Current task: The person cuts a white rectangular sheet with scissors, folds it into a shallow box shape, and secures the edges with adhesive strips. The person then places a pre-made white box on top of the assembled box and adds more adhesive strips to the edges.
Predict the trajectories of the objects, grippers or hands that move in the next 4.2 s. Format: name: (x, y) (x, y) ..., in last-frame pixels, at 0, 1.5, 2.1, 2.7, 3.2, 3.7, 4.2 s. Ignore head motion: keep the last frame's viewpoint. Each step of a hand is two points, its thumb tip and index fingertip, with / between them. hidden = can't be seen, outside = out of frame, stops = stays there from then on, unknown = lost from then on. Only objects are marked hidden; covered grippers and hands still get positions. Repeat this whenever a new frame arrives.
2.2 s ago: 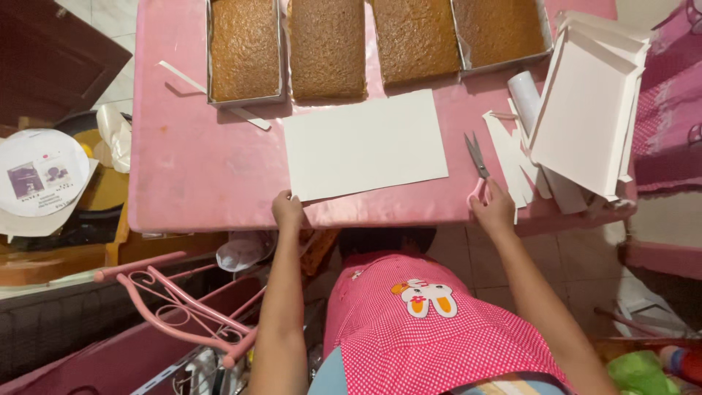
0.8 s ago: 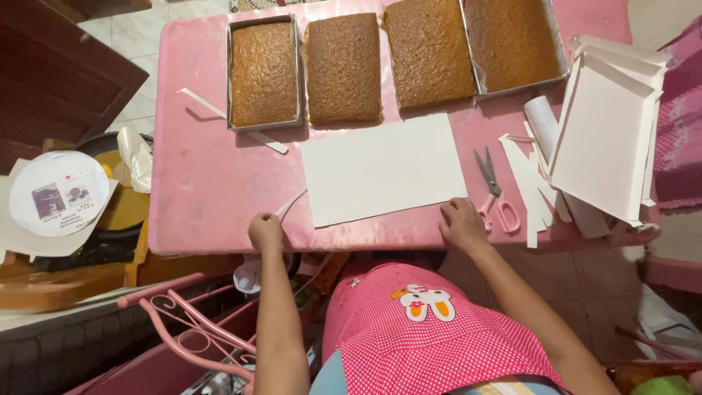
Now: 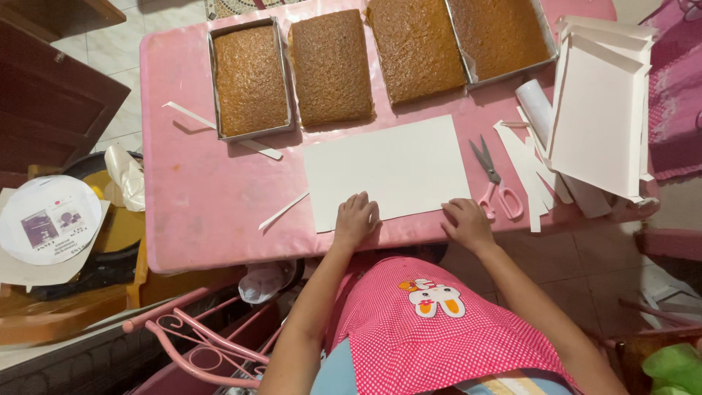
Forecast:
pink-handled scissors: (495, 181) (485, 227) (476, 219) (475, 216) stops
right hand: (439, 221)/(441, 206) (494, 236)/(482, 228) (480, 228)/(475, 218) (480, 227)/(473, 217) (482, 227)/(475, 217) (478, 229)/(474, 219) (476, 223)/(472, 215)

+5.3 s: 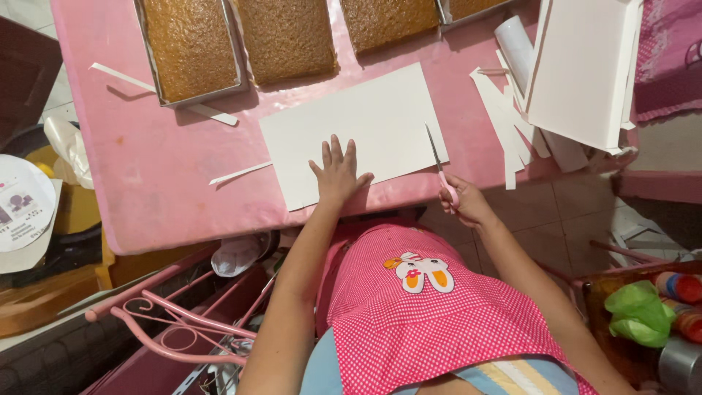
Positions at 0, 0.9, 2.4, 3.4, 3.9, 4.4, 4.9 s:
pink-handled scissors: (441, 171) (439, 161) (434, 142) (434, 140) stops
left hand: (372, 175)/(352, 143) (367, 180)/(354, 144) (368, 182)/(349, 135) (364, 186)/(354, 153) (353, 168)/(356, 151) stops
right hand: (437, 187)/(437, 174) (435, 175)/(436, 161) (433, 157)/(434, 148) (442, 150)/(435, 145) (441, 149)/(434, 147) (432, 143)/(426, 141) (428, 147)/(427, 140)

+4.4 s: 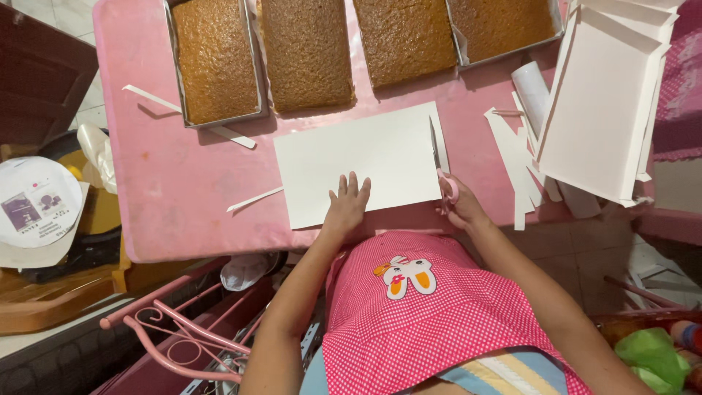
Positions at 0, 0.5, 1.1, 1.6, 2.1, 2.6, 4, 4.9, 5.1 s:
white rectangular sheet: (361, 165) (362, 165) (361, 168) (362, 168) (360, 174) (389, 167) (403, 167) (412, 160) (408, 159)
pink-handled scissors: (439, 168) (439, 171) (438, 165) (437, 163) (453, 148) (471, 162) (439, 176) (438, 193) (433, 200)
left hand: (359, 197)/(369, 181) (363, 199)/(369, 181) (361, 202)/(369, 184) (362, 204)/(369, 184) (367, 218)/(371, 187) (416, 211)/(403, 178) (346, 207)/(338, 199) (350, 201)/(342, 190) (352, 208)/(331, 186)
right hand: (441, 177)/(436, 173) (437, 181)/(437, 173) (433, 176)/(433, 166) (433, 174)/(436, 164) (444, 173)/(453, 154) (464, 193)/(481, 164) (434, 203)/(449, 175) (437, 221)/(446, 190) (432, 226)/(440, 197)

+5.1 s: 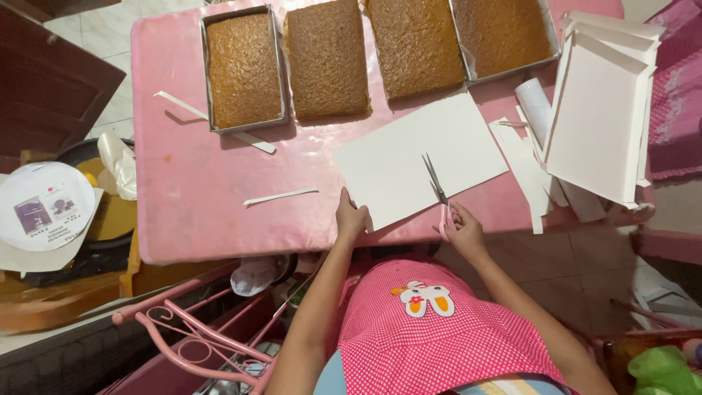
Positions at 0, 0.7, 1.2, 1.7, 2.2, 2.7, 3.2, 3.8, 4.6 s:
pink-handled scissors: (443, 201) (411, 249) (404, 263) (387, 250) (383, 248) (387, 247) (384, 236) (386, 236) (383, 229)
left hand: (365, 207)/(344, 187) (361, 208)/(352, 194) (360, 207)/(353, 196) (359, 204)/(352, 197) (359, 205)/(353, 199) (363, 209)/(358, 201) (367, 210)/(363, 201) (367, 211)/(363, 202) (367, 210)/(358, 195)
right hand: (443, 226)/(450, 198) (418, 264)/(414, 253) (411, 281)/(405, 268) (384, 269)/(388, 251) (383, 266)/(384, 249) (388, 267)/(389, 250) (384, 254)/(384, 240) (387, 256)/(387, 239) (382, 241)/(385, 230)

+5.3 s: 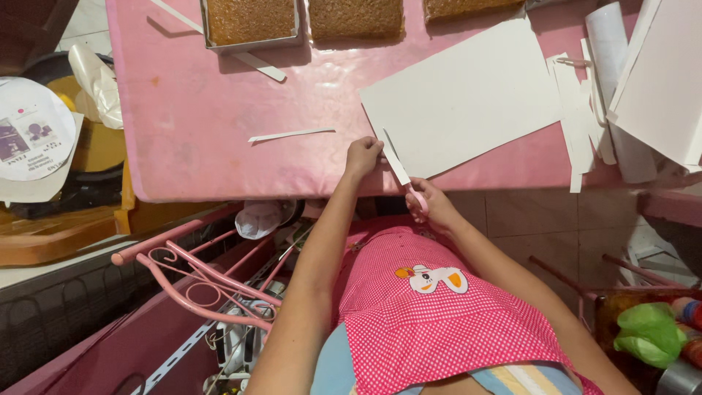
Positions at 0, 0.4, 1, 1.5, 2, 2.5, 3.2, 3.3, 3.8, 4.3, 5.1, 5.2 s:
pink-handled scissors: (407, 182) (406, 185) (401, 164) (400, 158) (393, 146) (387, 136) (505, 144) (509, 157) (526, 143) stops
white paper offcut strip: (395, 162) (394, 162) (387, 151) (386, 148) (385, 146) (386, 148) (433, 131) (444, 130) (481, 132) (506, 130) (572, 131) (557, 97)
left hand: (384, 143)/(386, 147) (387, 142)/(386, 146) (375, 133)/(379, 142) (377, 133)/(379, 142) (375, 134)/(379, 142) (379, 136)/(381, 144) (422, 130)/(421, 132) (430, 126)/(429, 129) (464, 130)/(463, 134) (491, 135)/(489, 138) (466, 163)/(450, 128) (461, 168)/(445, 131)
right hand: (405, 193)/(406, 180) (404, 200)/(404, 181) (400, 177)/(400, 164) (400, 176)/(399, 160) (392, 166)/(391, 148) (387, 156)/(385, 137) (510, 178)/(517, 141) (520, 183)/(519, 150) (531, 178)/(534, 143) (519, 168)/(525, 154) (546, 156)/(563, 141) (534, 152)/(549, 137)

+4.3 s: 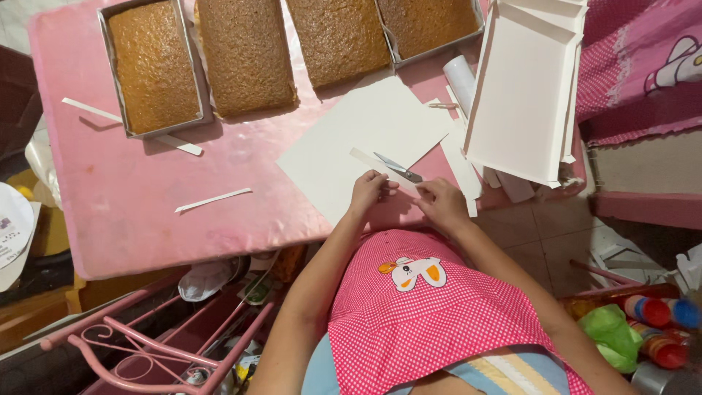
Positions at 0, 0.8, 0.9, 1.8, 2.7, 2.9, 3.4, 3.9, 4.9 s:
white rectangular sheet: (365, 149) (365, 147) (363, 148) (319, 163) (325, 170) (323, 169) (324, 170) (323, 169) (325, 161)
pink-handled scissors: (415, 178) (415, 178) (413, 178) (440, 168) stops
white paper offcut strip: (387, 173) (441, 167) (420, 140) stops
left hand: (386, 176)/(387, 178) (366, 204)/(347, 176) (363, 210)/(342, 179) (302, 232)/(295, 196) stops
right hand: (413, 203)/(415, 189) (436, 188)/(446, 174) (425, 187)/(433, 172) (436, 176)/(439, 167) (378, 174)/(393, 155) (376, 168)/(387, 155) (360, 188)/(365, 168) (364, 161)/(377, 140) (392, 212)/(392, 207)

